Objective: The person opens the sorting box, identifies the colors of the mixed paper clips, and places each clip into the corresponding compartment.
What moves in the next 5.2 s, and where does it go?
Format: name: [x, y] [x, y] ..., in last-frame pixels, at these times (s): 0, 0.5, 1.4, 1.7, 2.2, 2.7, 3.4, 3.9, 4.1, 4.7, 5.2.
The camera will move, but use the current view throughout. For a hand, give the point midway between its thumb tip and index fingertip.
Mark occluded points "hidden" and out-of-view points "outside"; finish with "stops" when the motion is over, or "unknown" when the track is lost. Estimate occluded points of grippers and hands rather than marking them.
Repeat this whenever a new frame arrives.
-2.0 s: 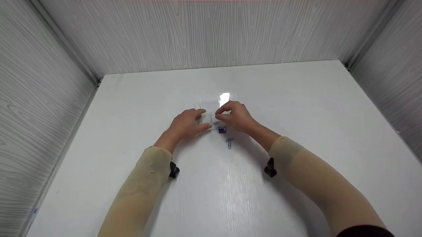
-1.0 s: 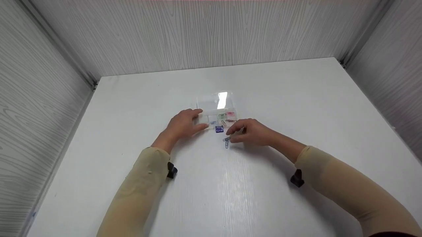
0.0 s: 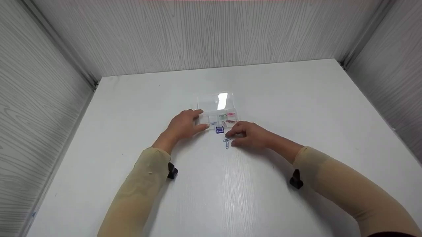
blue paper clip: [227, 140] [227, 141] [227, 144] [227, 145] [228, 145] [227, 144] [228, 145] [227, 140] [224, 134] [214, 116] [211, 117]
right hand: [226, 138] [226, 139] [228, 141] [228, 141] [229, 141] [227, 141] [227, 139] [227, 135] [224, 129] [214, 113] [210, 113]

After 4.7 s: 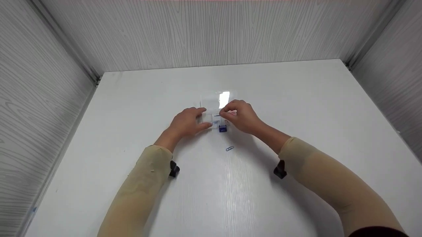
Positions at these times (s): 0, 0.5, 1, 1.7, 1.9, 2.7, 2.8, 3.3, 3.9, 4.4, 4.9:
right hand: [218, 112] [214, 111] [214, 112] [223, 129] [224, 131] [226, 143] [226, 143] [226, 145] stops

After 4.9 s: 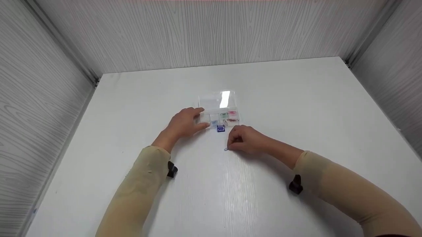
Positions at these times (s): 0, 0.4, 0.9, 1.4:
blue paper clip: [227, 149] [226, 147] [220, 124] [213, 115]
right hand: [226, 145] [226, 143] [220, 121] [212, 111]

